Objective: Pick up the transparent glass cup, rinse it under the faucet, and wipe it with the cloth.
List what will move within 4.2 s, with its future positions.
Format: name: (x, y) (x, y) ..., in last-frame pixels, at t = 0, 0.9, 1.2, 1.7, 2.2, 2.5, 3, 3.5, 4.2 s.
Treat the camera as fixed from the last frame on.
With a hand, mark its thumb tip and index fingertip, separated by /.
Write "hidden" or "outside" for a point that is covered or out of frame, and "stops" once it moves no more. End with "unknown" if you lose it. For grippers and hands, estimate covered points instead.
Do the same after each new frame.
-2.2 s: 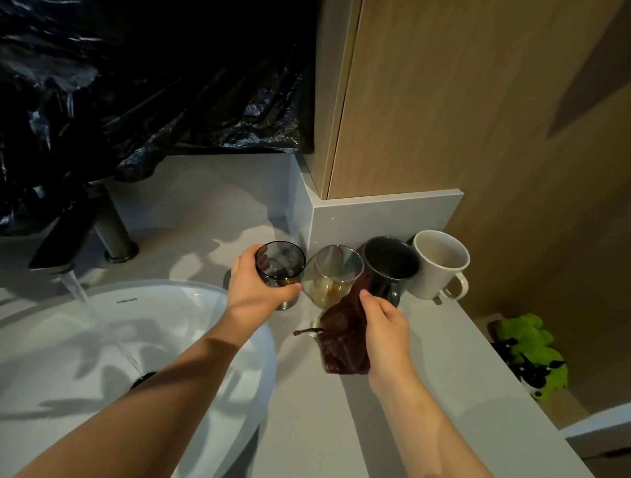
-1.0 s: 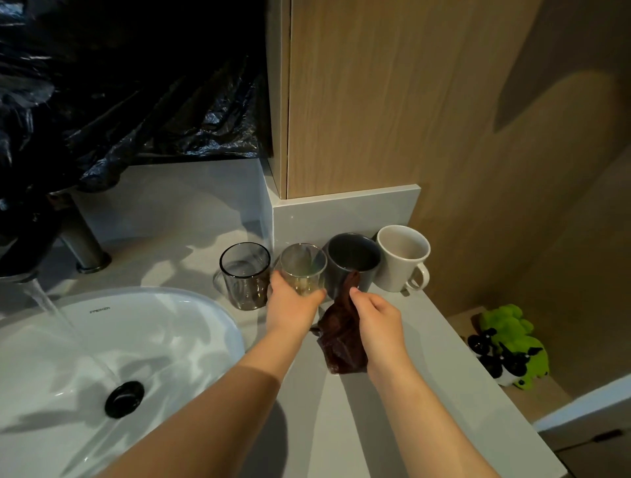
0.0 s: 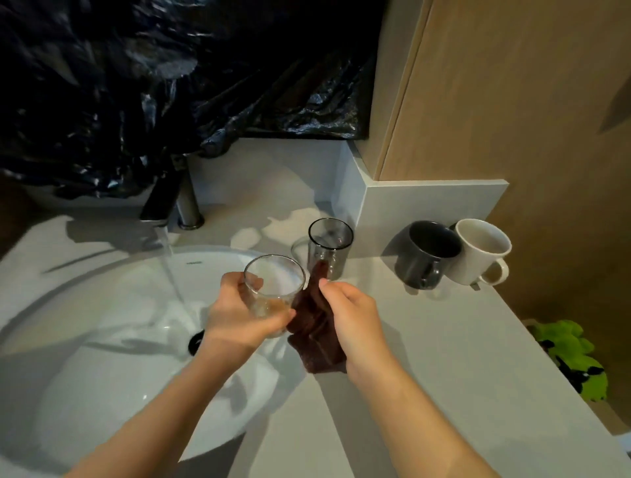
clear glass cup: (273, 292) (159, 274) (170, 283) (166, 300) (169, 290) (172, 281) (165, 298) (164, 286) (147, 279)
dark brown cloth: (317, 327) (201, 309) (210, 312) (218, 310) (220, 310) (183, 263) (175, 295) (184, 299) (168, 282)
left hand: (295, 314)/(261, 284) (174, 288)/(154, 264) (180, 295)/(164, 269) (191, 299)/(171, 298) (175, 266)/(193, 285) (169, 243)/(181, 266) (168, 262)/(176, 279) (170, 253)/(173, 260) (144, 243)/(164, 265)
right hand: (317, 283)/(310, 301) (215, 271)/(203, 287) (222, 274)/(211, 291) (228, 274)/(218, 291) (231, 277)/(220, 293) (183, 246)/(179, 241) (179, 260)/(172, 248) (178, 246)/(197, 249) (181, 264)/(166, 247)

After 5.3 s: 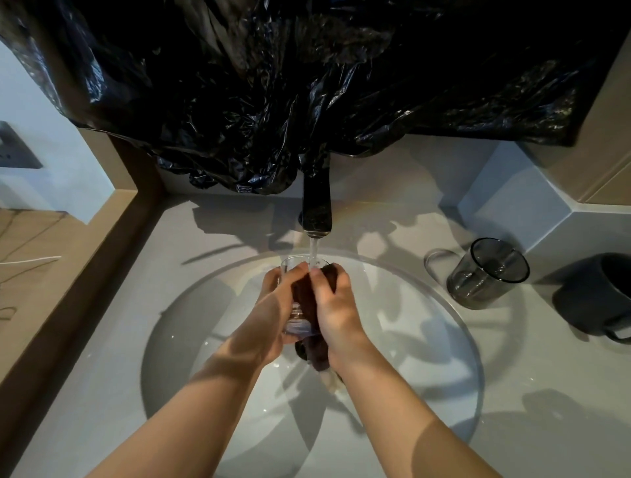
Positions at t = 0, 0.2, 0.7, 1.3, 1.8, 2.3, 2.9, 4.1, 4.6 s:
clear glass cup: (301, 298) (308, 297) (301, 303) (306, 284) (301, 281) (302, 293) (303, 294) (294, 295) (282, 280)
dark brown cloth: (312, 310) (323, 308) (308, 290) (326, 284) (305, 283) (309, 284) (310, 286) (306, 287) (295, 291)
left hand: (306, 261)/(308, 268) (301, 259)/(307, 263) (291, 260)/(313, 278) (297, 245)/(311, 268) (293, 244)/(309, 267) (297, 246)/(308, 268) (288, 249)/(309, 267) (284, 249)/(301, 267) (278, 241)/(290, 257)
right hand: (312, 264)/(318, 263) (332, 261)/(319, 266) (292, 266)/(315, 254) (326, 251)/(323, 245) (301, 261)/(319, 241) (310, 258)/(317, 245) (305, 259)/(310, 245) (293, 269)/(296, 243) (286, 277)/(282, 256)

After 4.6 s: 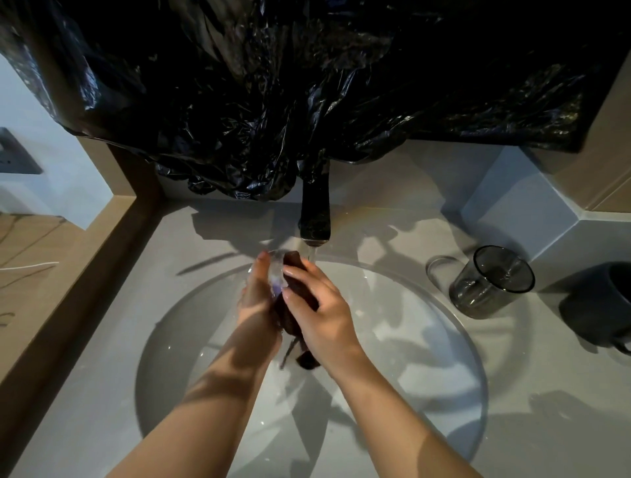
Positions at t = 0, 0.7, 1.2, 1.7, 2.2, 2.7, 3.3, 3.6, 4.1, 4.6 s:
clear glass cup: (280, 289) (300, 299) (316, 285) (305, 306) (302, 296) (295, 281) (300, 312) (289, 298) (303, 286) (307, 290)
dark brown cloth: (293, 301) (326, 312) (316, 327) (311, 300) (308, 304) (307, 311) (327, 301) (316, 298) (328, 306) (316, 301)
left hand: (275, 250)/(289, 264) (311, 267)/(313, 278) (301, 255)/(308, 267) (305, 267)/(304, 267) (304, 264)/(299, 265) (306, 241)/(295, 257) (297, 256)/(324, 286) (302, 265)/(303, 270) (298, 265)/(294, 263) (299, 256)/(303, 280)
right hand: (283, 286)/(279, 265) (315, 273)/(323, 264) (346, 255)/(315, 268) (309, 262)/(299, 268) (318, 280)/(321, 258) (306, 272)/(320, 277) (320, 238)/(324, 258) (318, 242)/(333, 265) (342, 252)/(323, 264) (294, 321)/(289, 290)

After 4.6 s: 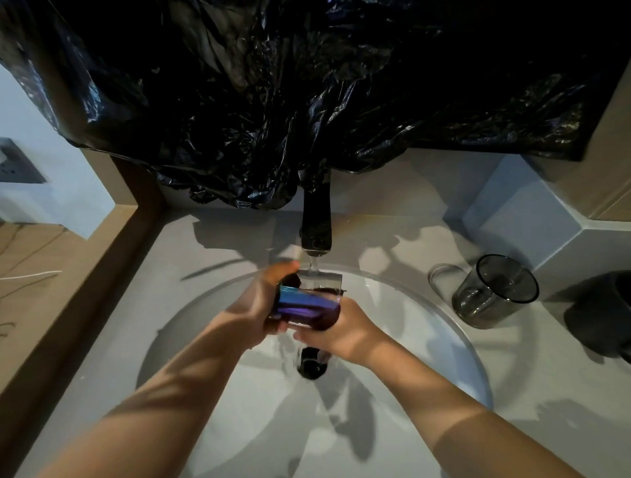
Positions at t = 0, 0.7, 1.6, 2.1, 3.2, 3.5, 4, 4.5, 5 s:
dark brown cloth: (317, 310) (325, 324) (334, 328) (334, 326) (330, 324) (337, 320) (352, 285) (331, 314) (329, 297)
left hand: (300, 265)/(304, 289) (302, 275)/(302, 267) (310, 273)/(311, 269) (304, 267)/(310, 275) (297, 259)/(302, 280) (312, 267)/(316, 291) (294, 272)/(295, 294) (323, 305)/(301, 278) (301, 282)/(314, 316)
right hand: (296, 332)/(290, 300) (298, 295)/(291, 287) (315, 285)/(304, 284) (314, 284)/(307, 284) (310, 273)/(305, 289) (315, 270)/(314, 287) (366, 249)/(347, 275) (329, 262)/(329, 259) (326, 265)/(331, 266)

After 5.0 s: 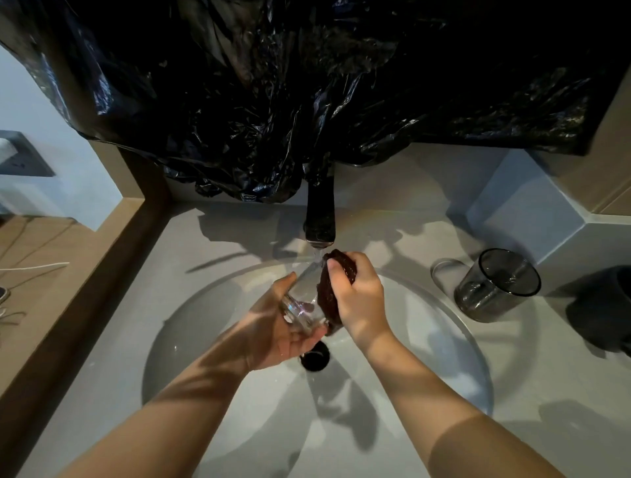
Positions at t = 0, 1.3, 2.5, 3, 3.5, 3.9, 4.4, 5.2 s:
clear glass cup: (308, 298) (304, 278) (304, 318) (302, 297) (304, 290) (303, 318) (307, 294) (315, 307)
dark brown cloth: (332, 289) (321, 327) (332, 312) (326, 297) (324, 289) (328, 316) (317, 290) (343, 327)
left hand: (305, 274)/(317, 308) (316, 258)/(290, 261) (324, 296)/(326, 310) (306, 265)/(320, 295) (301, 259)/(320, 287) (325, 279)/(325, 297) (301, 259)/(324, 274) (349, 303)/(315, 284)
right hand: (330, 258)/(334, 258) (329, 268)/(310, 270) (329, 265)/(322, 275) (324, 268)/(315, 282) (324, 261)/(319, 276) (332, 247)/(316, 264) (320, 257)/(302, 250) (346, 285)/(332, 281)

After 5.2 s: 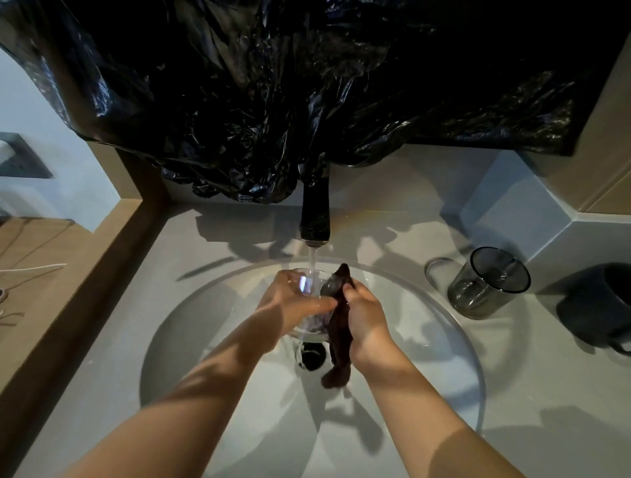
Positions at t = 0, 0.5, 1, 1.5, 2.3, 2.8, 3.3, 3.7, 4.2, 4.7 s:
clear glass cup: (311, 306) (310, 305) (277, 326) (247, 332) (268, 334) (338, 319) (532, 356) (579, 353) (555, 335) (551, 309)
dark brown cloth: (338, 325) (330, 338) (345, 345) (363, 387) (358, 371) (404, 361) (606, 405) outside outside outside
left hand: (344, 301)/(311, 283) (327, 332)/(320, 271) (296, 354)/(292, 308) (255, 359)/(274, 324) (296, 342)/(267, 292) (365, 334)/(329, 276) (570, 392)/(521, 314) (616, 382)/(559, 315) (589, 371)/(530, 303) (577, 336)/(513, 300)
right hand: (342, 284)/(328, 279) (318, 307)/(315, 277) (330, 301)/(328, 289) (330, 337)/(334, 343) (349, 304)/(343, 312) (434, 291)/(422, 303) outside outside outside outside

